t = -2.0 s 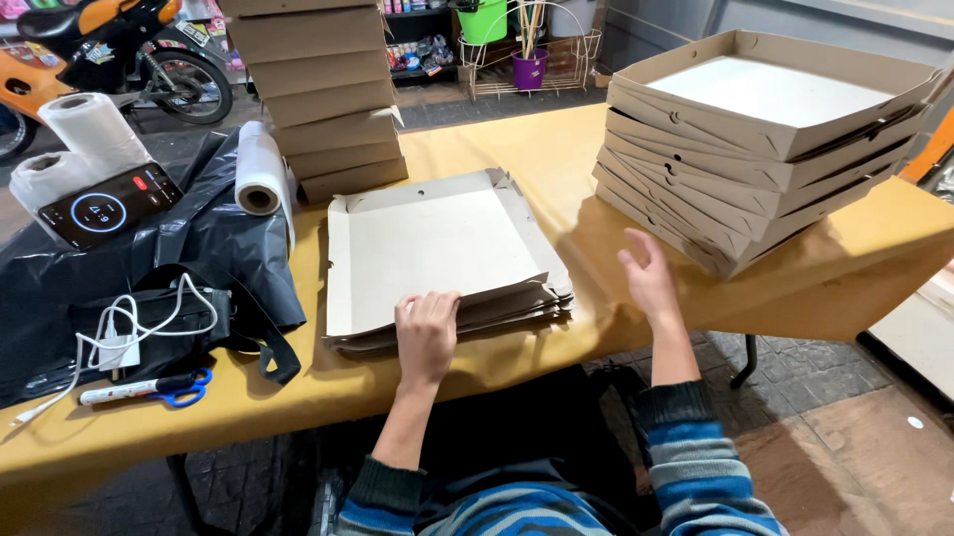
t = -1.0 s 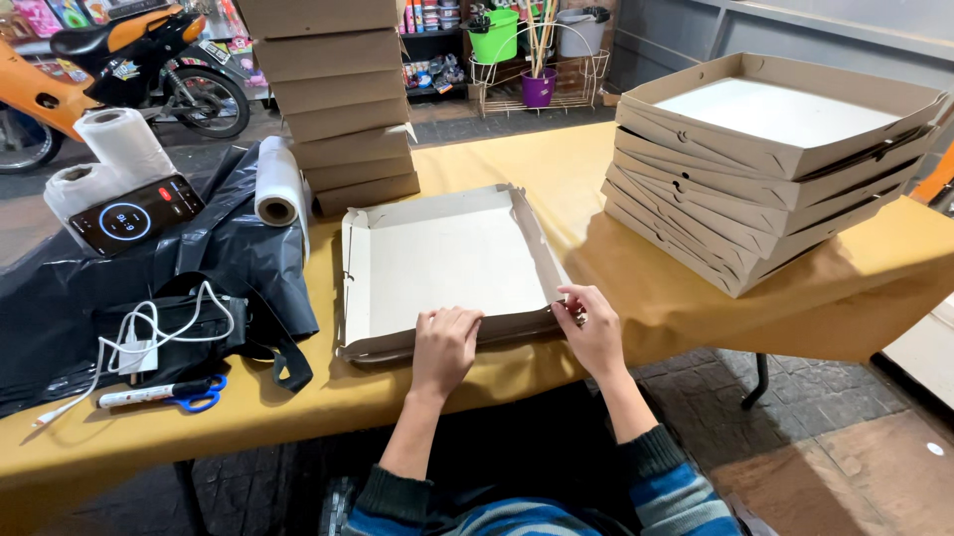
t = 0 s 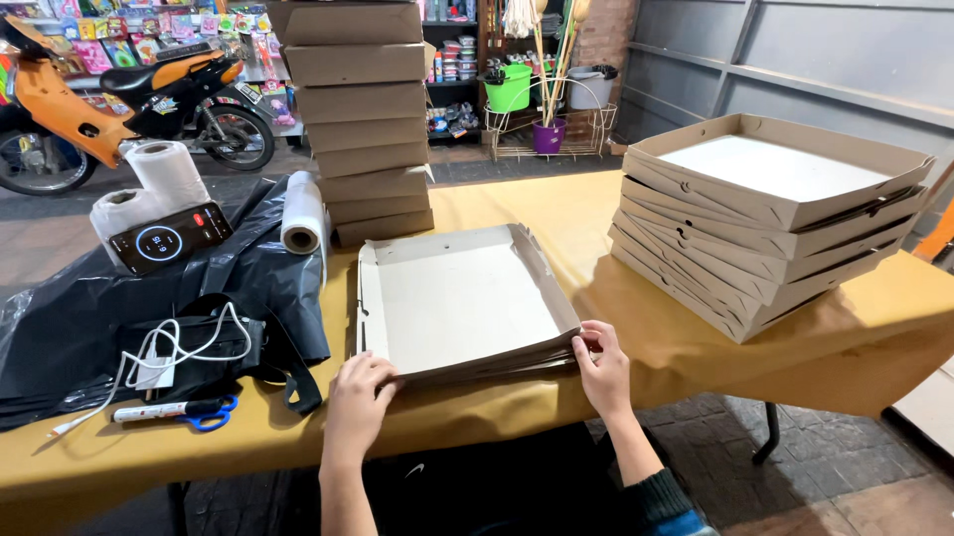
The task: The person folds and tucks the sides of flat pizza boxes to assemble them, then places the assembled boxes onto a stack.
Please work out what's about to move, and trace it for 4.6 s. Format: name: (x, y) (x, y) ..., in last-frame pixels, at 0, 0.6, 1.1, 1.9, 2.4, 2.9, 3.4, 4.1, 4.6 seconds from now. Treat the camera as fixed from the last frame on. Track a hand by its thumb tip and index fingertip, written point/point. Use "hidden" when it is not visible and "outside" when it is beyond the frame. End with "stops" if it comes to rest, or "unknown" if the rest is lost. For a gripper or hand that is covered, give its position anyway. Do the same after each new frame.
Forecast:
brown cardboard pizza box tray with white inside: (462, 305) (482, 306) (483, 301) (487, 301) (483, 305) (482, 304) (479, 305) (495, 299) (494, 300)
left hand: (398, 382)/(399, 380) (482, 409)/(507, 407) (489, 387)/(504, 376) (496, 405)/(516, 384) (509, 392)/(521, 382) (531, 409)/(537, 386) (535, 381)/(535, 382) (532, 387)/(545, 382) (531, 382)/(544, 381)
right hand: (577, 339)/(582, 327) (554, 363)/(559, 349) (522, 381)/(547, 334) (523, 385)/(555, 337) (525, 384)/(560, 338) (548, 372)/(569, 338) (557, 368)/(571, 334) (540, 376)/(575, 338) (542, 370)/(571, 334)

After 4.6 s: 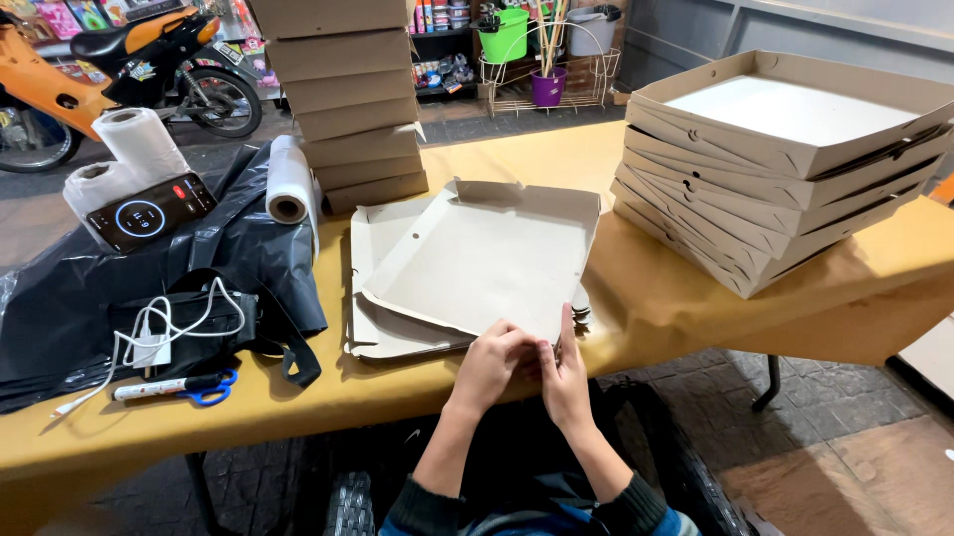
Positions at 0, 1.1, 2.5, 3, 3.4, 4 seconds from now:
brown cardboard pizza box tray with white inside: (487, 265) (503, 281) (478, 276) (477, 275) (486, 272) (473, 274)
left hand: (528, 347)/(541, 345) (418, 366)/(422, 362) (511, 371)/(530, 347) (516, 370)/(540, 350) (499, 361)/(511, 351) (528, 352)/(530, 349)
right hand: (539, 335)/(568, 297) (637, 306)/(629, 309) (539, 348)/(567, 296) (523, 362)/(567, 301) (518, 360)/(571, 303) (536, 343)/(578, 302)

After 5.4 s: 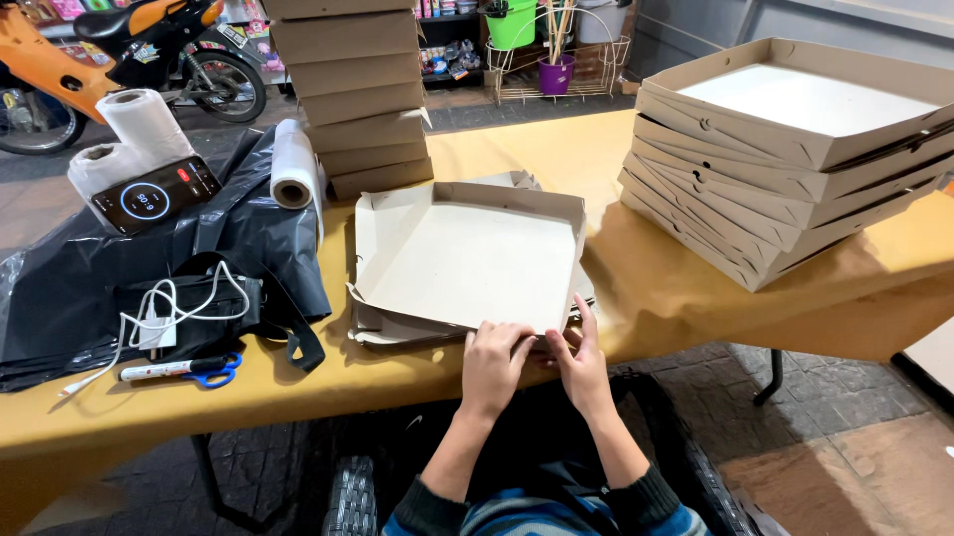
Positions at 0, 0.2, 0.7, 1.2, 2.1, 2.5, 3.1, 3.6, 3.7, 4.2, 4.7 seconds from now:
left hand: (537, 339)/(534, 338) (538, 342)/(537, 340) (537, 333)/(534, 332) (538, 336)/(536, 335) (539, 335)/(539, 333) (542, 334)/(538, 333) (521, 338)/(522, 330) (412, 342)/(407, 332) (406, 347)/(407, 341) (467, 389)/(474, 376) (501, 366)/(521, 367)
right hand: (550, 330)/(576, 295) (550, 330)/(575, 296) (542, 338)/(548, 328) (545, 335)/(549, 335) (547, 334)/(553, 334) (547, 337)/(547, 336) (555, 328)/(561, 326) (595, 313)/(594, 308) (596, 312)/(595, 308) (589, 317)/(599, 293) (542, 339)/(553, 301)

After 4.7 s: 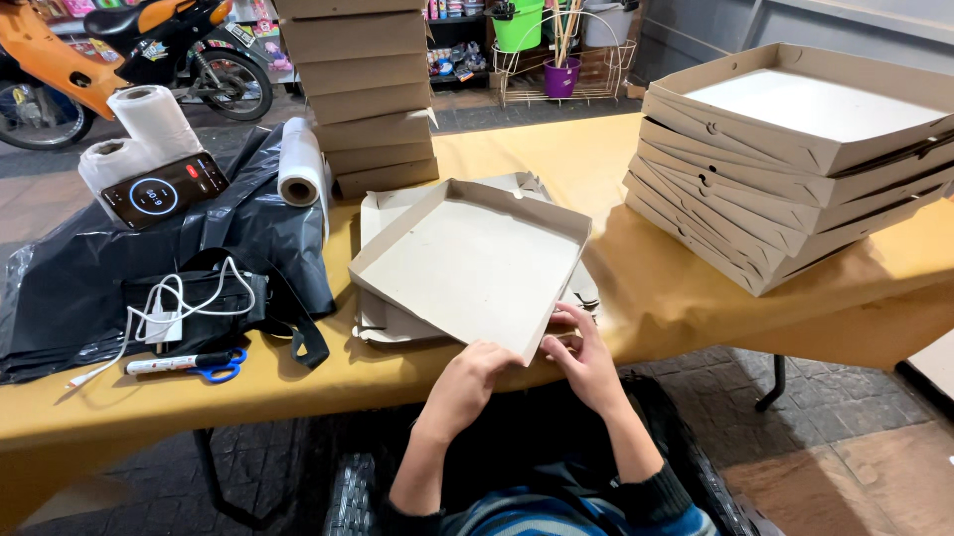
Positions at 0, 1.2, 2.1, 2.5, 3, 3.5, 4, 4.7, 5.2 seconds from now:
brown cardboard pizza box tray with white inside: (477, 268) (478, 265) (468, 272) (466, 274) (465, 272) (490, 267) (492, 266) (493, 257) (542, 205)
left hand: (504, 365)/(523, 367) (507, 354)/(520, 346) (510, 347)/(512, 346) (513, 350)/(515, 348) (499, 347)/(500, 344) (442, 347)/(431, 322) (416, 349)/(410, 338) (420, 339)/(403, 333) (485, 311)/(464, 306)
right hand: (545, 339)/(556, 302) (530, 349)/(537, 353) (536, 346)/(546, 349) (537, 345)/(547, 347) (546, 338)/(558, 342) (601, 312)/(607, 316) (612, 310)/(614, 307) (613, 306)/(620, 288) (665, 264)/(696, 248)

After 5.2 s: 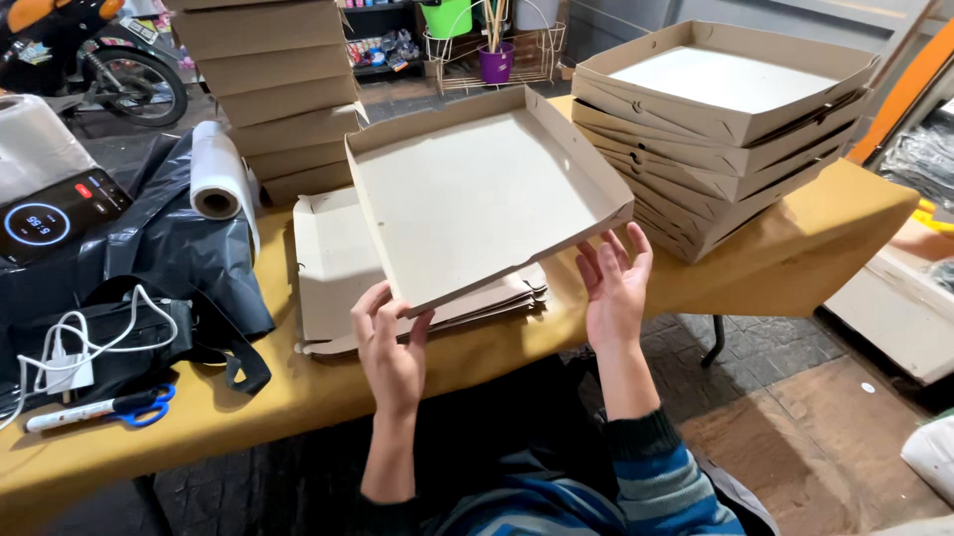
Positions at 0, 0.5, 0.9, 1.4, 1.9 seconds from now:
brown cardboard pizza box tray with white inside: (480, 197) (644, 70) (799, 16) (781, 31) (759, 40)
left hand: (433, 311)/(410, 309) (588, 195)/(561, 186) (731, 144)/(739, 111) (753, 128)/(779, 61) (737, 163)/(762, 111)
right hand: (605, 246)/(632, 227) (612, 190)/(686, 133) (762, 113)/(847, 69) (764, 100)/(832, 58) (771, 112)/(803, 82)

